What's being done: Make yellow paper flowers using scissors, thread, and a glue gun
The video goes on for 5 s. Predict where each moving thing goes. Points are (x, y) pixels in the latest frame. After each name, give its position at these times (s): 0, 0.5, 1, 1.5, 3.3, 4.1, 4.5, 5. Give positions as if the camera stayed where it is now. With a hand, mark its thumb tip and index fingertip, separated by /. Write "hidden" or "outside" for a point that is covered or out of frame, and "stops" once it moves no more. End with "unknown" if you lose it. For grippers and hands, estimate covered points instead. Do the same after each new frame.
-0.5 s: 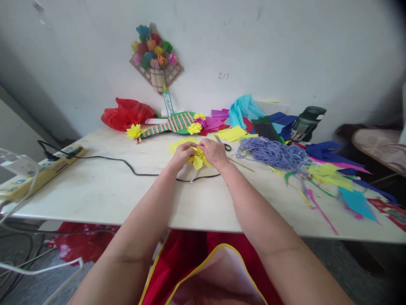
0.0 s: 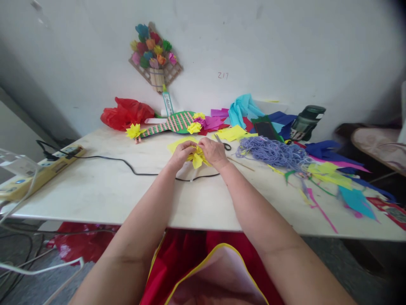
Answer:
thin wooden stick: (242, 164) (242, 164) (242, 164) hidden hidden (207, 140) (204, 142) (204, 146)
left hand: (196, 150)/(197, 148) (196, 152)/(197, 149) (198, 152)/(197, 150) (191, 145)/(190, 144) (191, 146)/(189, 144) (196, 148)/(193, 147) (198, 150)/(195, 149) (198, 151)/(197, 150)
right hand: (199, 144)/(200, 145) (199, 144)/(200, 145) (201, 145)/(200, 145) (229, 152)/(227, 150) (235, 149)/(238, 148) (208, 144)/(205, 140) (206, 143)/(202, 140) (204, 148)/(199, 144)

